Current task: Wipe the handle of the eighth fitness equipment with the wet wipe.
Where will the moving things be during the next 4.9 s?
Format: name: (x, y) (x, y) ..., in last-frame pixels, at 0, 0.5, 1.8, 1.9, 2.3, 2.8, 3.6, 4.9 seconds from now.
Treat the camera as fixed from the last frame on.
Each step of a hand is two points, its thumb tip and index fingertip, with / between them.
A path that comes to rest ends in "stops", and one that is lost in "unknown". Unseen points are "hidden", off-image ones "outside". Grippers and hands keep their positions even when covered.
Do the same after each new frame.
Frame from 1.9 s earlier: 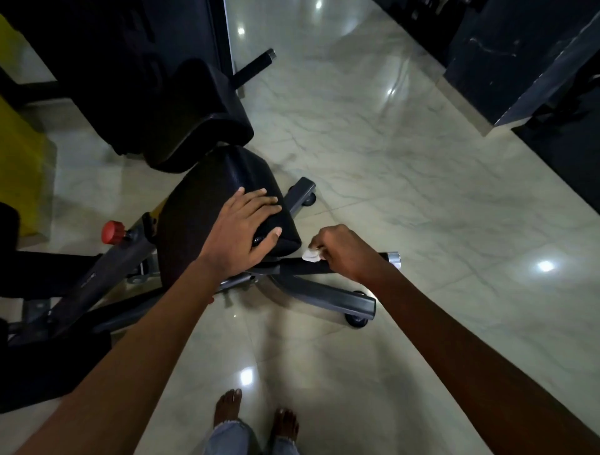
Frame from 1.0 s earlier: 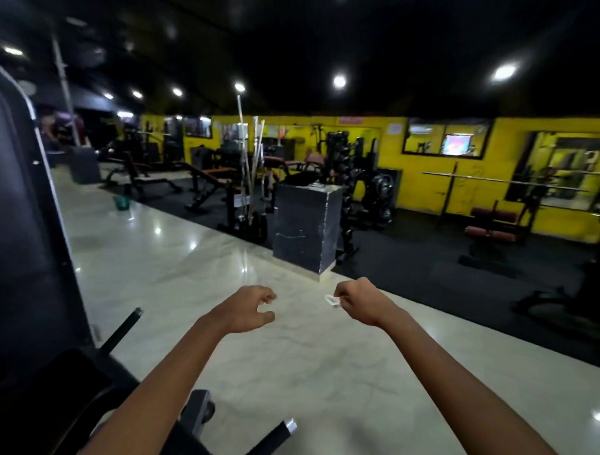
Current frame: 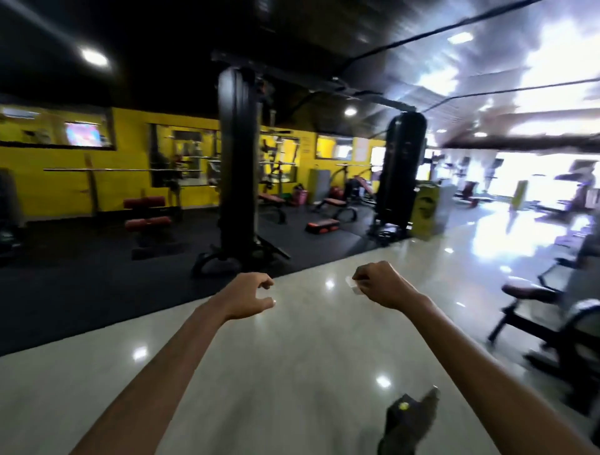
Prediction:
white wet wipe: (353, 284) (558, 372) hidden hidden hidden hidden hidden hidden
left hand: (275, 300)/(273, 281) (418, 318)/(422, 302) outside unknown
right hand: (363, 282)/(358, 284) (566, 372)/(570, 385) unknown

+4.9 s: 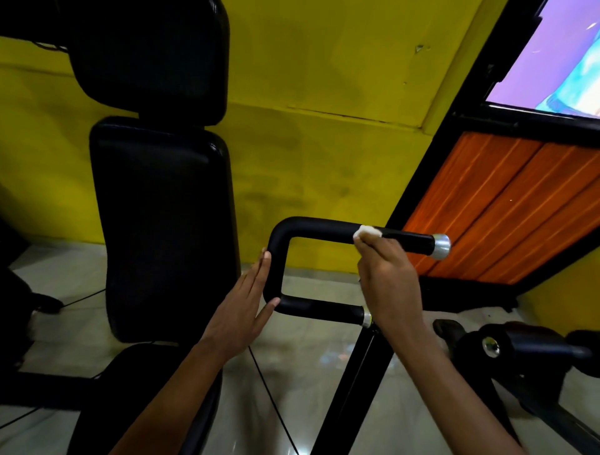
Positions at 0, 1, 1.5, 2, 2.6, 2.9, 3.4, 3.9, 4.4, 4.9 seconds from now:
white wet wipe: (367, 232) (351, 226) (335, 220) (313, 216) (301, 222) (300, 219) (423, 232) (397, 225) (367, 220) (336, 214)
right hand: (369, 257)/(366, 237) (360, 242)/(352, 225) (343, 233)/(338, 220) (317, 229)/(314, 216) (309, 234)/(306, 222) (305, 234)/(301, 223) (425, 249)/(424, 235) (406, 238)/(399, 228) (382, 228)/(370, 221) (350, 220)/(338, 213)

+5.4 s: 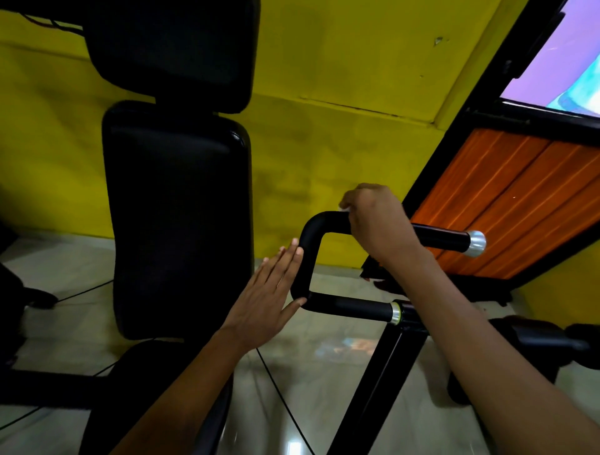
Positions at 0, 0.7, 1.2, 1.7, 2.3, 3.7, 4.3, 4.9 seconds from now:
white wet wipe: (387, 214) (408, 221) (438, 222) (383, 212) (334, 210) (301, 242) (307, 250) (299, 284)
left hand: (305, 297)/(296, 248) (305, 297)/(297, 249) (306, 297)/(295, 248) (306, 296)/(295, 248) (305, 297)/(296, 248) (228, 236)/(218, 188) stops
right hand: (353, 207)/(339, 204) (423, 234)/(407, 222) (438, 230)/(423, 213) (399, 216)/(372, 206) (354, 245)/(334, 224) (308, 253)/(306, 234) (317, 249)/(314, 241) (306, 285)/(302, 273)

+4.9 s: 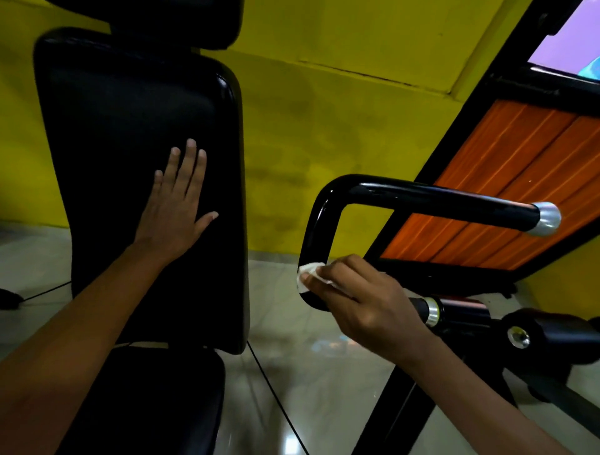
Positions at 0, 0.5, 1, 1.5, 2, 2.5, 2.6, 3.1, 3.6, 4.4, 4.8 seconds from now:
white wet wipe: (309, 276) (307, 290) (327, 191) (307, 213) (291, 239) (314, 296) (323, 300) (333, 292) (354, 299) (414, 299) (335, 287)
left hand: (215, 215)/(197, 154) (214, 216)/(197, 152) (213, 217)/(197, 153) (216, 217)/(198, 154) (217, 216)/(199, 154) (214, 216)/(197, 154) (220, 214)/(201, 155) (327, 289)/(326, 206) (326, 290)/(327, 207) stops
right hand: (320, 277)/(313, 261) (313, 296)/(307, 278) (345, 193)/(338, 179) (314, 223)/(315, 210) (307, 256)/(302, 236) (326, 308)/(323, 295) (336, 309)/(330, 297) (350, 321)/(337, 287) (373, 321)/(359, 294) (425, 328)/(417, 303) (343, 320)/(330, 295)

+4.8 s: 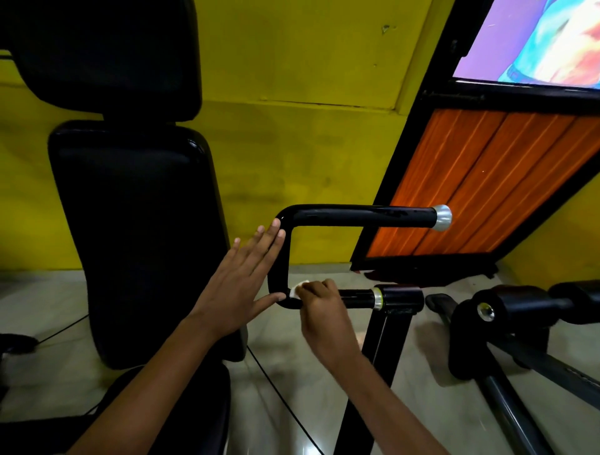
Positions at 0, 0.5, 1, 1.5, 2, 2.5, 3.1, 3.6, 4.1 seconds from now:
white wet wipe: (299, 289) (298, 288) (329, 287) (339, 289) (320, 293) (301, 298) (323, 296) (360, 303) (306, 301)
right hand: (308, 314)/(296, 296) (322, 290)/(301, 284) (347, 288)/(325, 279) (362, 291)/(336, 280) (340, 290)/(327, 280) (314, 320)/(305, 302) (339, 317)/(328, 306) (374, 329)/(358, 313) (312, 324)/(301, 306)

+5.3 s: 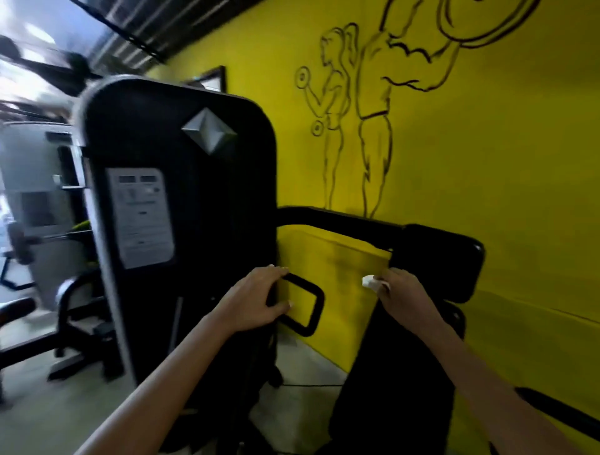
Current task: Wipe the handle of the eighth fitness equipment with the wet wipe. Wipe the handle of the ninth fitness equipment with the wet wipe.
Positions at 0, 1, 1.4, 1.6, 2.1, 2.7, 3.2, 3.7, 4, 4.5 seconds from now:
white wet wipe: (373, 282) outside outside hidden hidden outside (8, 321) (165, 312) (218, 295) (268, 303)
left hand: (291, 304)/(284, 265) outside unknown
right hand: (370, 282)/(373, 283) outside outside unknown

